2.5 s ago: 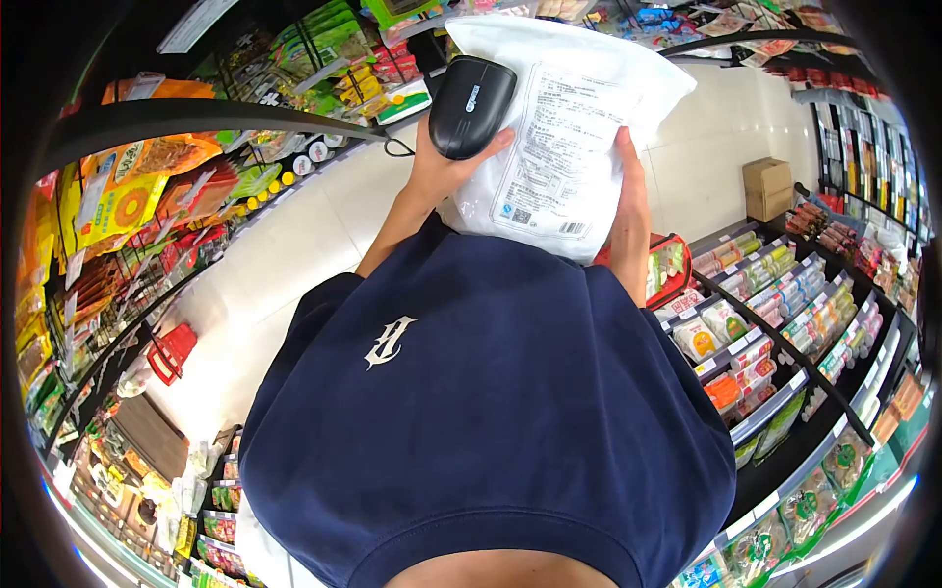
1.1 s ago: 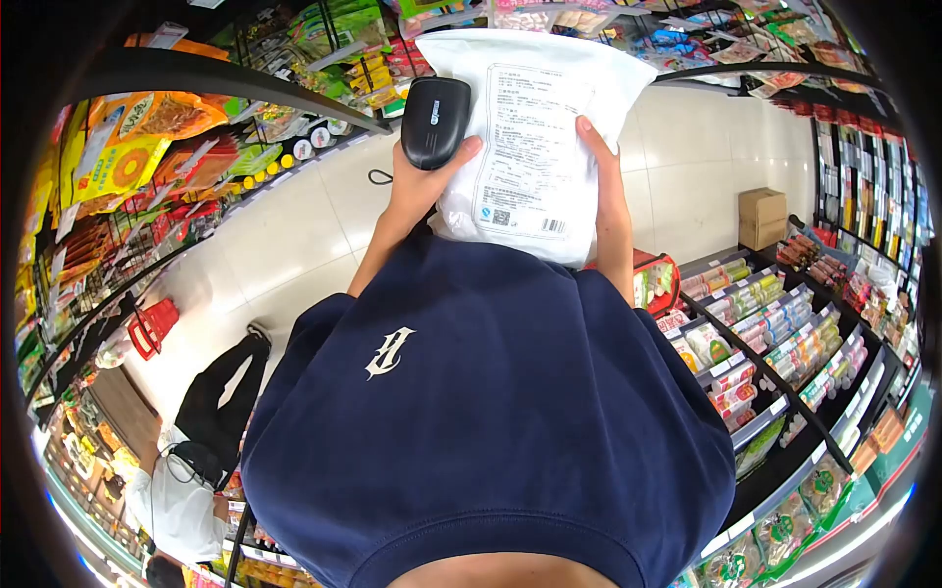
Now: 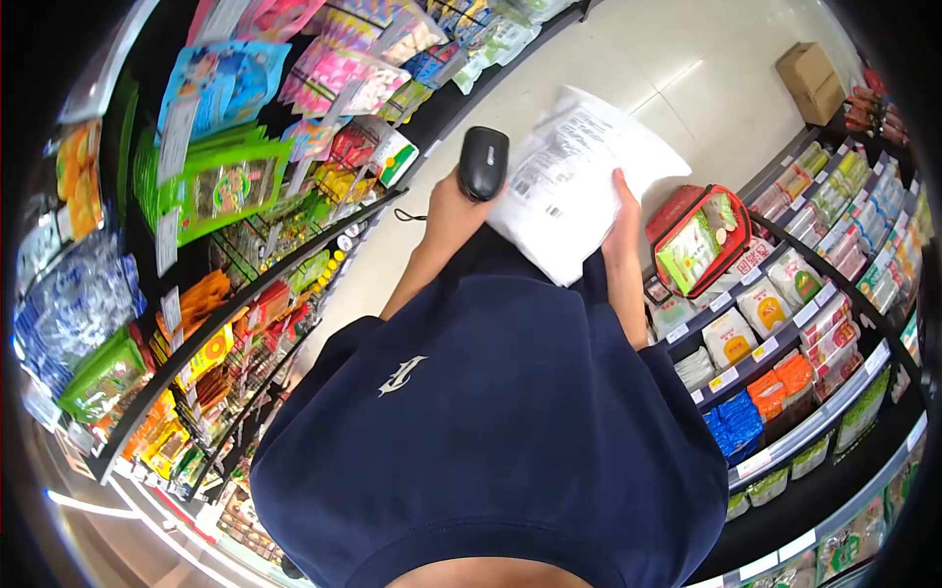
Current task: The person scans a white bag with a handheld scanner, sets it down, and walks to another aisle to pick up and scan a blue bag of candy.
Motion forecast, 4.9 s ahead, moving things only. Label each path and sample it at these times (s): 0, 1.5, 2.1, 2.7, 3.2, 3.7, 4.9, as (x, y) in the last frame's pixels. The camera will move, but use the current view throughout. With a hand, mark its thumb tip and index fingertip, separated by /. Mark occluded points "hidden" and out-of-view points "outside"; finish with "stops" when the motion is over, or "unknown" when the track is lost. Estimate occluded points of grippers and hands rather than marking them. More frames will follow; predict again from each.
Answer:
black handheld barcode scanner: (483, 162) (462, 254) (453, 250) (452, 242) (495, 218) (514, 241) (529, 291)
white plastic bag with printed label: (577, 182) (453, 107) (438, 98) hidden hidden hidden hidden
left hand: (506, 188)/(489, 172) (476, 258)/(464, 254) (472, 250)/(458, 255) (465, 252)/(453, 250) (505, 237)/(491, 224) (525, 261)/(514, 246) (533, 308)/(525, 296)
right hand: (617, 171)/(605, 161) (473, 104)/(476, 109) (464, 110)/(460, 111) (623, 143)/(614, 138) (588, 157)/(571, 156) (664, 123)/(644, 113) (615, 213)/(600, 214)

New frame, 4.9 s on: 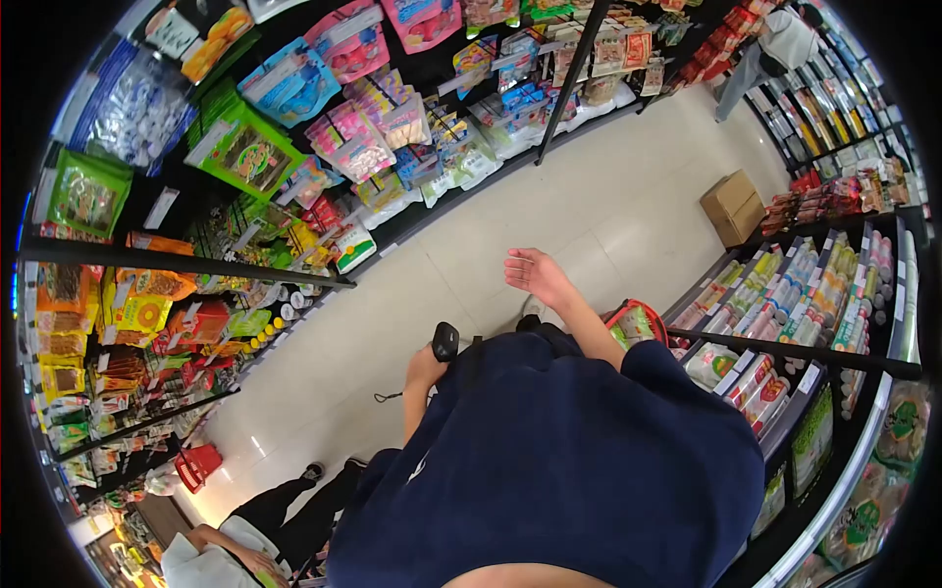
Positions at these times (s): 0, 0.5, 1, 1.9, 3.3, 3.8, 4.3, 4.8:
black handheld barcode scanner: (445, 341) (531, 283) (541, 255) (528, 186) (621, 241) stops
left hand: (446, 356)/(440, 347) (522, 301)/(522, 289) (546, 274)/(538, 261) (533, 199)/(523, 193) (625, 227)/(627, 236) stops
right hand: (522, 252)/(510, 255) (653, 260)/(644, 258) (653, 229)/(645, 227) (582, 71)/(575, 78) (529, 95)/(528, 99) (534, 92)/(530, 95) (534, 100)/(529, 102) (539, 98)/(534, 96)

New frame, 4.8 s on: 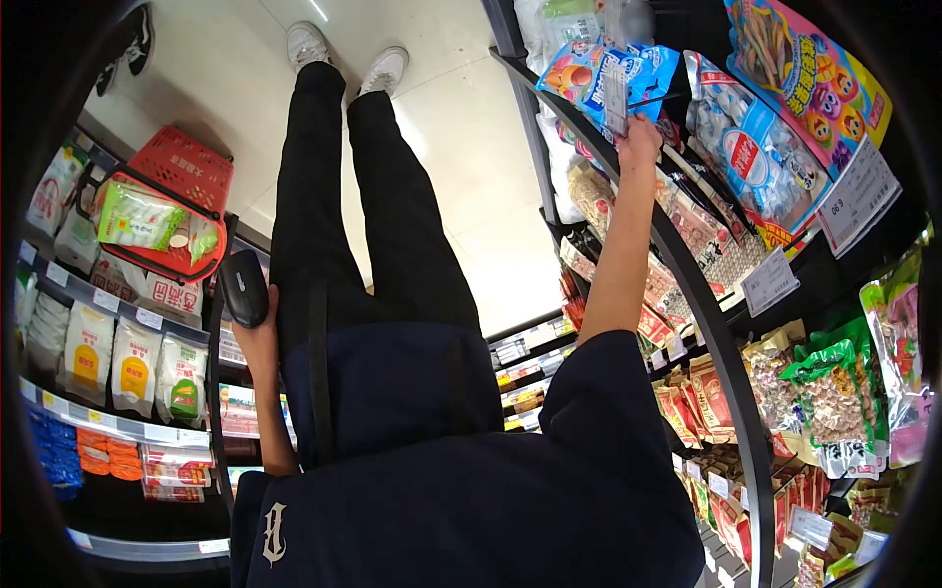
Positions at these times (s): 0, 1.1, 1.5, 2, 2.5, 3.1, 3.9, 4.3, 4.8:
black handheld barcode scanner: (244, 288) (243, 287) (248, 283) (248, 272) (246, 268) (239, 261) (231, 261) (232, 267) (220, 278)
blue Alpenliebe candy bag: (608, 81) (603, 79) (597, 69) (606, 78) (609, 78) (607, 74) (554, 75) (491, 123) (485, 173)
left hand: (276, 288)/(262, 287) (269, 285)/(264, 284) (280, 283)/(269, 281) (280, 274)/(270, 274) (275, 268)/(265, 267) (270, 260)/(257, 257) (262, 262)/(249, 260) (261, 267)/(251, 266) (252, 277)/(245, 275)
right hand: (626, 116)/(633, 108) (625, 105)/(611, 92) (619, 103)/(602, 85) (616, 103)/(601, 84) (622, 111)/(606, 98) (618, 112)/(607, 98) (627, 143)/(572, 113) (531, 156)/(527, 147) (525, 217)/(532, 197)

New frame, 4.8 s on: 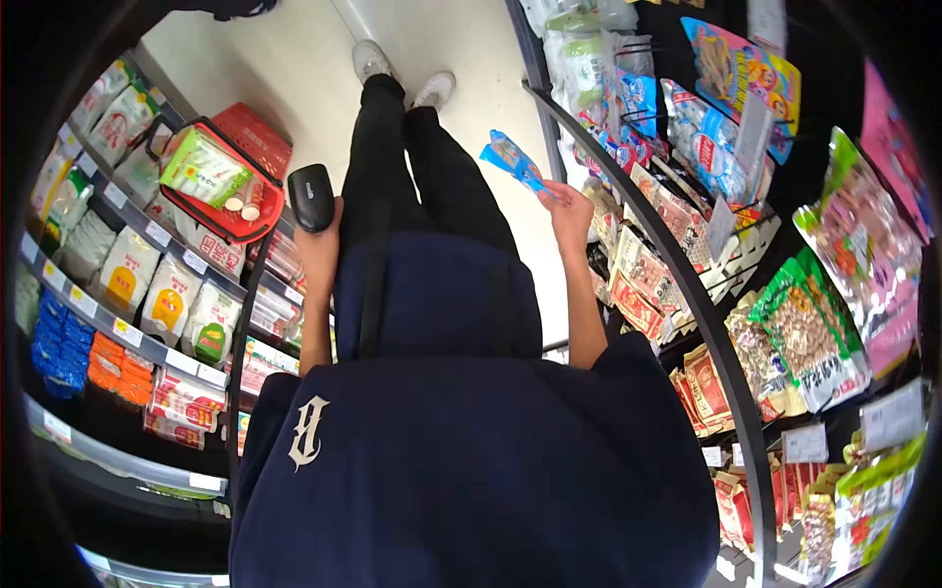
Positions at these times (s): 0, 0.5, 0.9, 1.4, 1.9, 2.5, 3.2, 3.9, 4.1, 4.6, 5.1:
black handheld barcode scanner: (311, 197) (291, 281) outside (143, 371) (155, 274) (78, 328) (63, 335) (117, 325) (131, 330) (138, 340) (128, 309)
blue Alpenliebe candy bag: (514, 160) (573, 340) (704, 547) (576, 326) (496, 245) (407, 173) (593, 587) outside outside (583, 562) (555, 564)
left hand: (339, 199)/(329, 202) (359, 331)/(357, 256) (340, 573)/(270, 579) (275, 436)/(219, 287) (234, 355)/(201, 211) (163, 393)/(134, 261) (146, 384)/(110, 281) (228, 381)/(198, 284) (243, 389)/(212, 287) (245, 395)/(213, 312) (220, 368)/(191, 277)
right hand: (540, 193)/(546, 181) (638, 377)/(649, 358) (861, 440)/(883, 414) (796, 340)/(668, 212) (551, 347)/(554, 200) (618, 275)/(552, 132) (623, 572)/outside (641, 584)/outside outside (609, 559)/(374, 568) (626, 518)/(297, 581)

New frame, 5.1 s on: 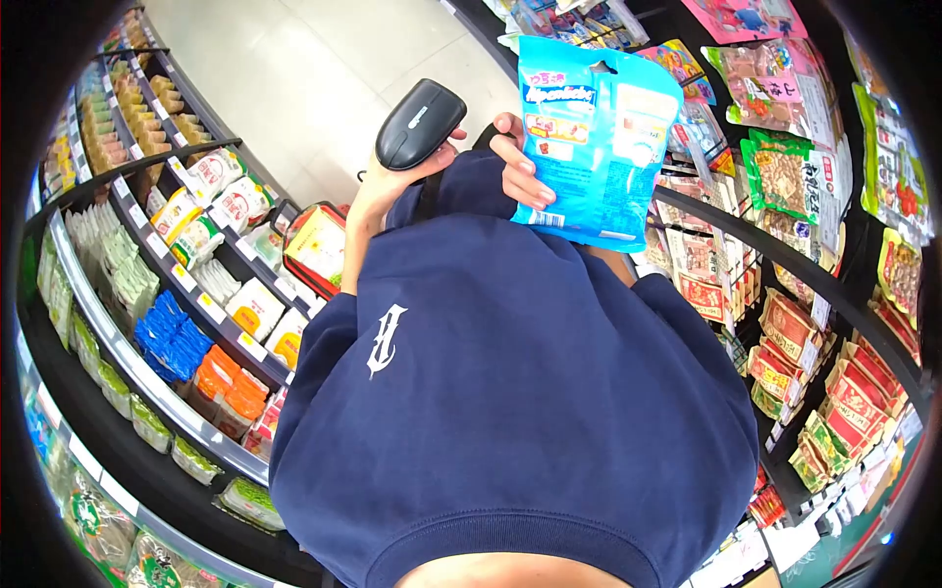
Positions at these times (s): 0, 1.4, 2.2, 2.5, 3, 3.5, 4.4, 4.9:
black handheld barcode scanner: (419, 125) (448, 114) (462, 97) (573, 114) (621, 167) (645, 164) (632, 186) (639, 194)
blue Alpenliebe candy bag: (593, 143) (579, 125) (586, 121) (615, 124) (634, 175) (665, 192) (656, 203) (653, 197)
left hand: (452, 155)/(453, 120) (470, 145)/(460, 137) (494, 123)/(486, 101) (605, 163)/(589, 113) (631, 209)/(623, 157) (659, 206)/(654, 177) (645, 222)/(638, 188) (645, 228)/(643, 175)
right hand: (598, 117)/(499, 127) (590, 110)/(506, 110) (597, 107)/(537, 105) (640, 127)/(596, 111) (661, 167)/(637, 169) (672, 188)/(662, 174) (669, 200)/(658, 183) (655, 188)/(649, 179)

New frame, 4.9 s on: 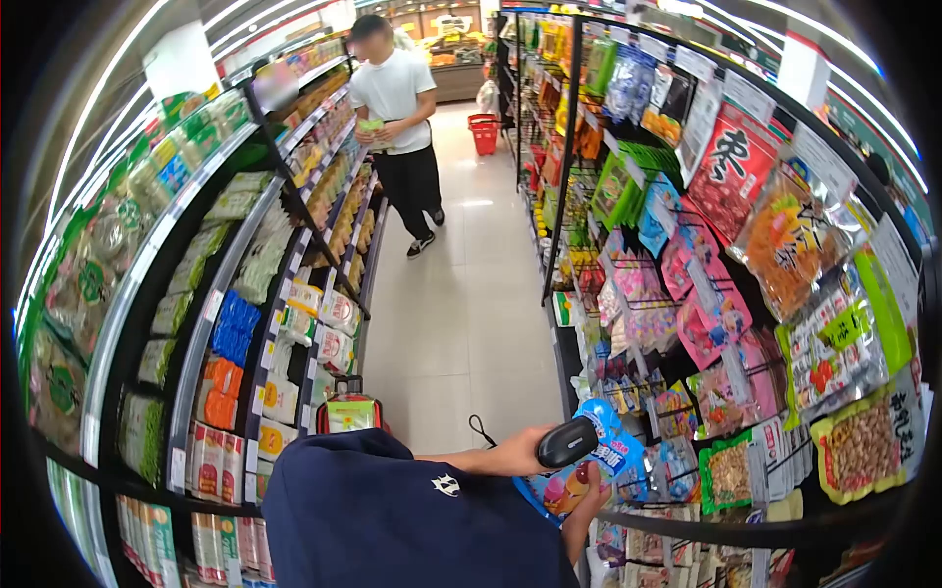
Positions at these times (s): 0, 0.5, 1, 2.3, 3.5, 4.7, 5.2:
black handheld barcode scanner: (567, 442) (569, 413) (571, 415) (568, 428) (532, 422) (540, 433) (536, 426)
blue Alpenliebe candy bag: (586, 463) (590, 443) (597, 445) (595, 458) (586, 458) (588, 475) (586, 466)
left hand: (563, 468)/(575, 431) (567, 445)/(587, 412) (573, 445)/(579, 429) (574, 456)/(576, 440) (541, 449)/(545, 436) (548, 462)/(547, 448) (546, 454)/(545, 441)
right hand: (594, 463)/(598, 465) (609, 449)/(611, 452) (606, 454)/(608, 449) (605, 463)/(606, 456) (622, 473)/(603, 461) (619, 490)/(602, 480) (616, 480)/(602, 469)

